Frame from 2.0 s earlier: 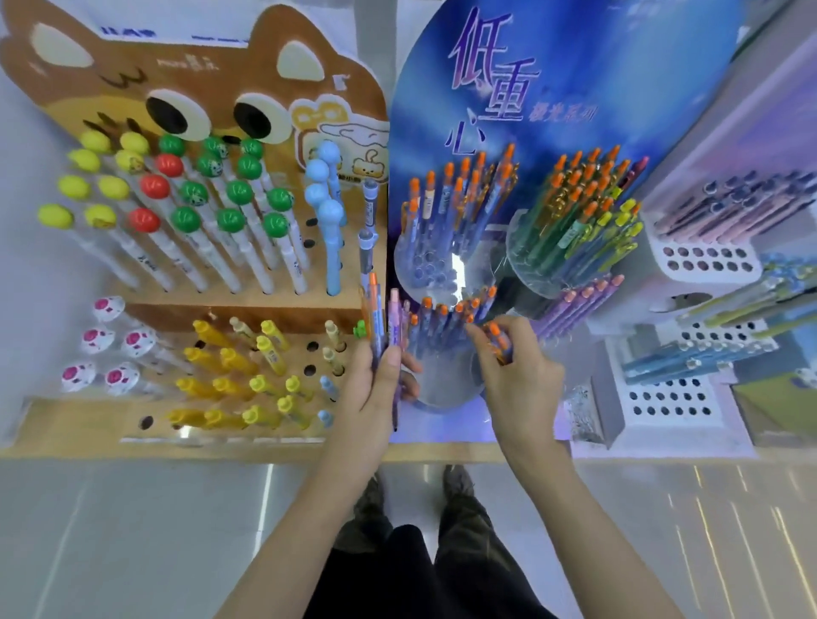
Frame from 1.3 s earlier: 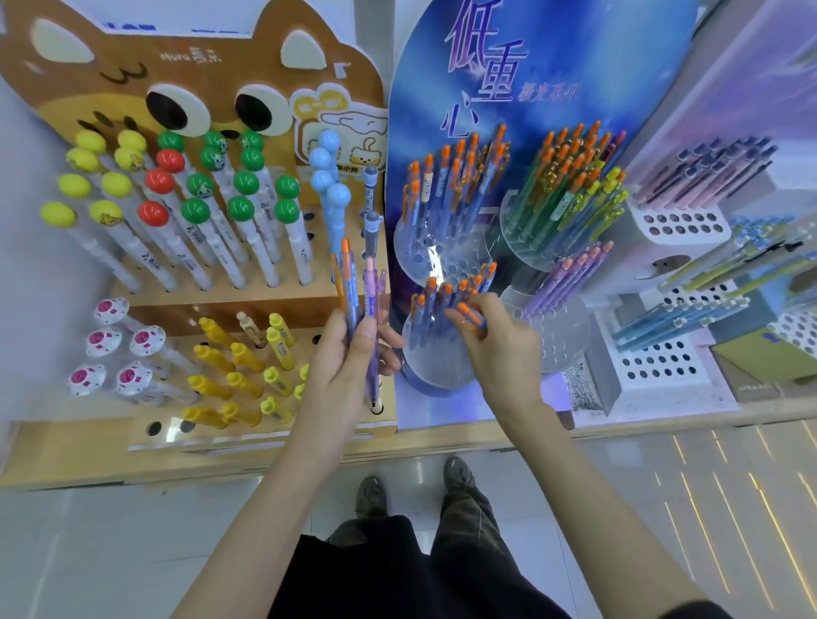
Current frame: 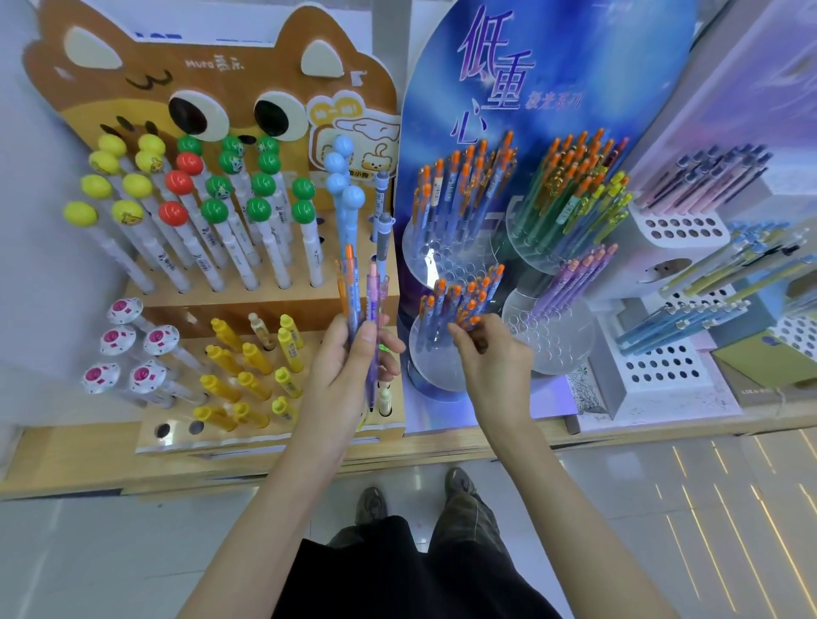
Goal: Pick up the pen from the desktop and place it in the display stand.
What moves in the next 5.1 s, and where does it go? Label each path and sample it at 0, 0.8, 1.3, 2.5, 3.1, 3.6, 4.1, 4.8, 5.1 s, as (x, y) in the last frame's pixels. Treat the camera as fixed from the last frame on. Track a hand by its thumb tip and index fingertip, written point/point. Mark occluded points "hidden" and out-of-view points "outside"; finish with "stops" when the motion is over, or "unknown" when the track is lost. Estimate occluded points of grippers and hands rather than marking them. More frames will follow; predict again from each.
blue pen with orange top: (465, 322) (447, 306) (443, 307) hidden hidden hidden hidden hidden hidden
blue pen with orange top: (352, 296) (360, 292) (364, 284) (418, 281) (500, 276) (484, 280) (452, 303) (427, 323) (426, 321)
purple pen: (373, 322) (380, 318) (383, 311) (425, 324) (600, 287) (582, 285) (570, 292) (551, 295) (551, 295)
left hand: (370, 321)/(393, 313) (380, 317)/(402, 309) (383, 309)/(404, 302) (424, 306)/(433, 305) (498, 298)/(505, 296) (489, 298)/(500, 284) (464, 315)/(462, 306) (433, 329)/(428, 328) (433, 330)/(429, 330)
right hand: (453, 323)/(465, 333) (441, 310)/(446, 307) (451, 306)/(452, 271) (444, 281)/(442, 278) (614, 274)/(609, 269) (593, 283)/(586, 265) (578, 298)/(573, 274) (553, 302)/(549, 307) (572, 302)/(570, 305)

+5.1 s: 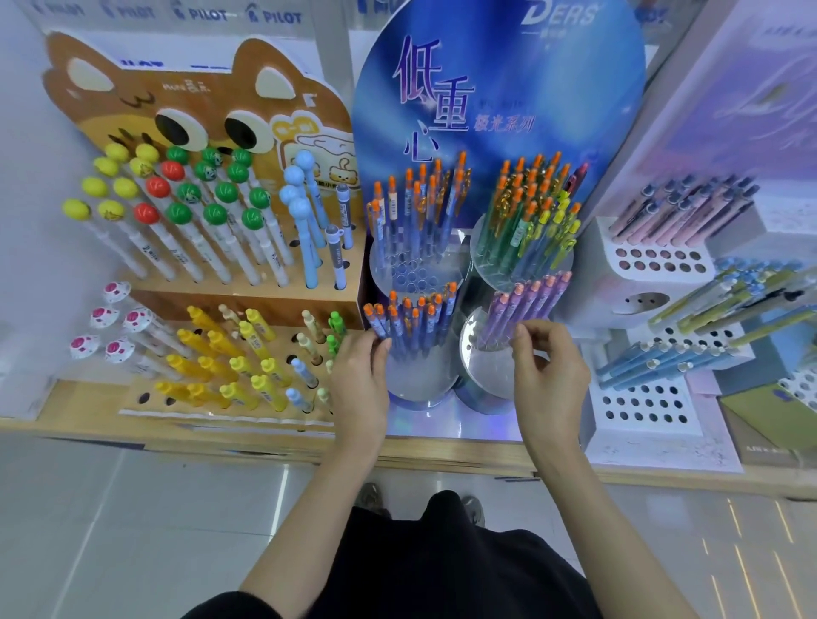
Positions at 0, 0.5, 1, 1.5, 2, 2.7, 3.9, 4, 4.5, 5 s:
blue pen with orange top: (379, 329) (393, 349) (402, 345) (400, 330) (399, 340) (399, 340) hidden hidden hidden hidden
left hand: (383, 339)/(382, 338) (395, 357)/(392, 357) (399, 347)/(388, 351) (389, 309)/(389, 300) (401, 311)/(401, 306) (457, 455)/(469, 454) outside outside outside outside
right hand: (521, 327)/(517, 329) (505, 340)/(498, 340) (486, 344)/(479, 344) (421, 317)/(413, 302) (414, 308)/(423, 311) (511, 441)/(505, 439) outside outside outside outside

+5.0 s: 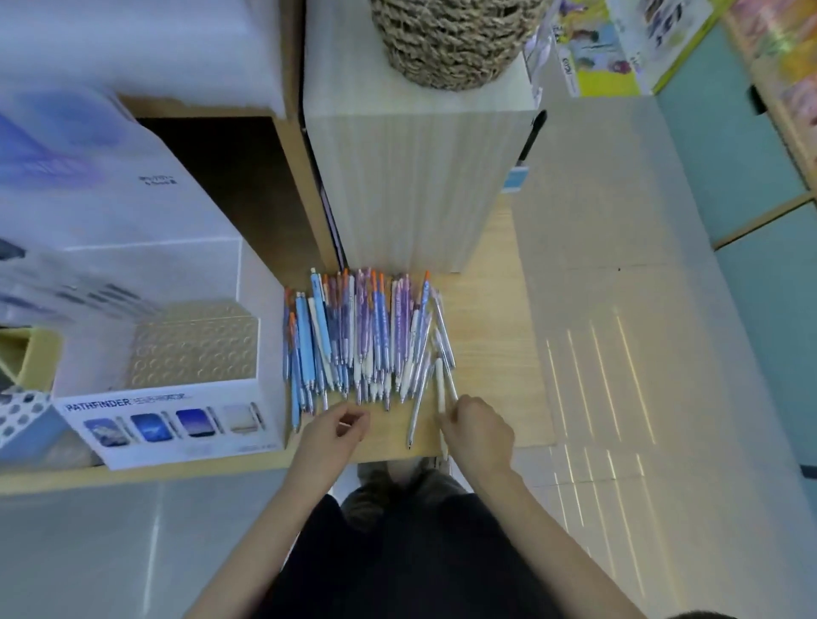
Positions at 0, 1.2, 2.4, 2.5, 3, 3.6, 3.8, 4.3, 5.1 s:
pile of assorted pens: (364, 340) (380, 336) (369, 334) (373, 333) (381, 333) (411, 330) (407, 337) (398, 339) (396, 337)
bunch of purple and blue pens: hidden hidden hidden hidden hidden hidden hidden (473, 333) (496, 315)
left hand: (368, 419)/(374, 414) (399, 336)/(370, 322) (357, 324)/(309, 301) (358, 326)/(312, 303) (374, 325)/(323, 291) (418, 326)/(369, 289) (406, 327)/(348, 290) (397, 328)/(321, 310) (392, 327)/(325, 304)
right hand: (446, 407)/(458, 421) (456, 346)/(486, 311) (414, 324)/(449, 297) (415, 323)/(447, 296) (426, 326)/(459, 297) (424, 319)/(457, 283) (431, 323)/(474, 290) (453, 334)/(470, 327) (478, 304)/(483, 307)

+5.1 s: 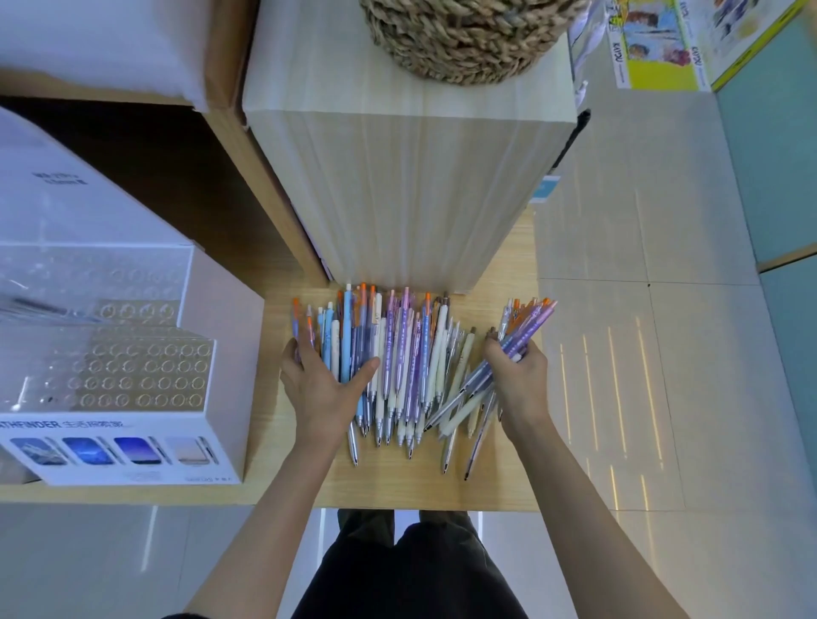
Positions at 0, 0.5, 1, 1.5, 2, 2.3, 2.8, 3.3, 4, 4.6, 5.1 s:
bunch of purple and blue pens: (500, 355) (495, 356) (471, 338) (508, 340) (535, 391) (487, 362) (505, 363) (395, 363) (223, 441) outside outside
bunch of white and clear pens: hidden hidden (425, 390) (391, 414) (365, 371) (343, 401) (346, 414) (300, 375) (143, 435) outside outside
left hand: (377, 356)/(303, 321) (428, 355)/(394, 318) (449, 409)/(451, 378) (386, 438)/(381, 442) (392, 374)/(385, 376) (373, 395)/(362, 423) (381, 408)/(374, 415) (323, 370)/(323, 363) (188, 448)/(184, 440) outside outside
right hand: (481, 339)/(486, 343) (473, 339)/(475, 339) (441, 318)/(450, 319) (496, 301)/(502, 312) (507, 381)/(509, 397) (462, 361)/(471, 376) (458, 359)/(471, 364) (352, 362)/(377, 369) (149, 440)/(171, 437) outside outside

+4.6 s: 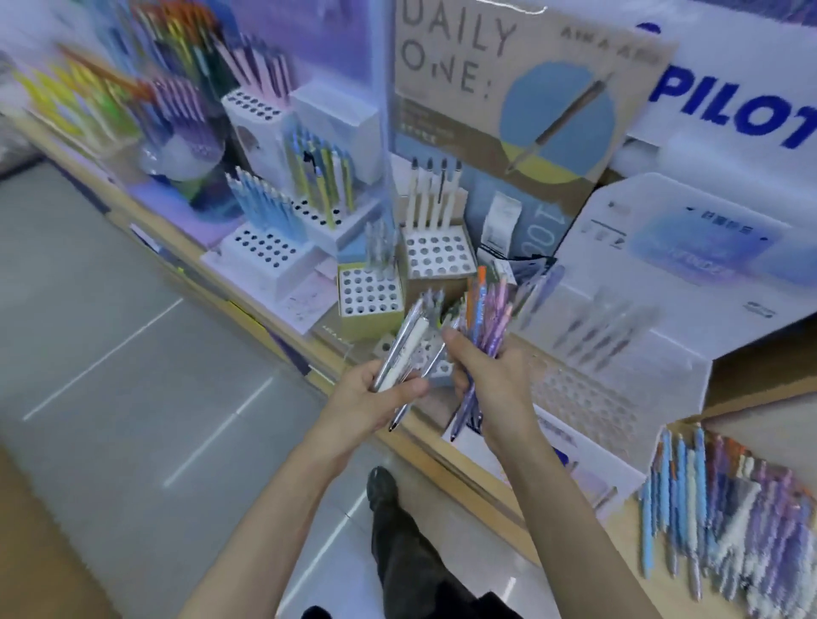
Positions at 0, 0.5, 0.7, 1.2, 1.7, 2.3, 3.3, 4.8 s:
bunch of purple and blue pens: (483, 347) (402, 238) (405, 243) (380, 255) (367, 266) (312, 224) (300, 193) (380, 254)
bunch of white and clear pens: (401, 351) (307, 249) (302, 239) (294, 222) (294, 217) (278, 179) (267, 199) (286, 197)
cream white pen: hidden hidden hidden hidden hidden hidden (279, 187) (358, 239)
left hand: (424, 382)/(420, 378) (326, 268)/(322, 267) (313, 249)/(312, 261) (298, 227)/(294, 235) (292, 218)/(305, 231) (283, 185)/(296, 195) (258, 199)/(284, 208) (281, 203)/(291, 211)
right hand: (444, 329)/(457, 353) (372, 234)/(371, 237) (379, 236)/(379, 249) (369, 236)/(368, 247) (358, 258)/(358, 259) (315, 193)/(317, 206) (287, 178)/(281, 191) (371, 241)/(356, 250)

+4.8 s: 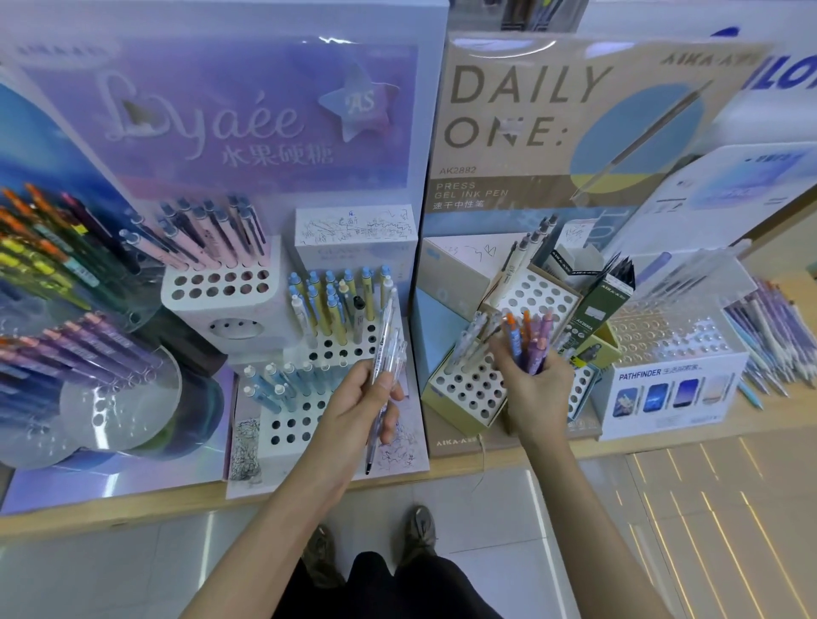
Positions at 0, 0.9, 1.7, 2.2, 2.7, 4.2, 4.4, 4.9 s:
bunch of purple and blue pens: (529, 347) (614, 262) (556, 265) (571, 321) (456, 349) (529, 341) (497, 348) (529, 345)
bunch of white and clear pens: (384, 364) (425, 317) (414, 319) (431, 304) (386, 329) (409, 349) (400, 349) (397, 355)
cream white pen: (485, 347) (540, 278) (517, 278) (531, 269) stops
clear silver pen: hidden hidden hidden hidden (436, 328) (491, 339) (468, 351) (481, 345)
left hand: (388, 374)/(404, 374) (445, 328)/(435, 346) (437, 327)/(427, 343) (465, 328)/(456, 323) (433, 367)/(425, 355) (409, 349)/(420, 359) (401, 349)/(411, 360) (394, 353)/(423, 359)
right hand: (494, 339)/(497, 360) (574, 254)/(570, 279) (523, 274)/(543, 291) (552, 282)/(539, 287) (430, 312)/(403, 299) (497, 338)/(518, 359) (474, 350)/(487, 364) (483, 346)/(500, 335)

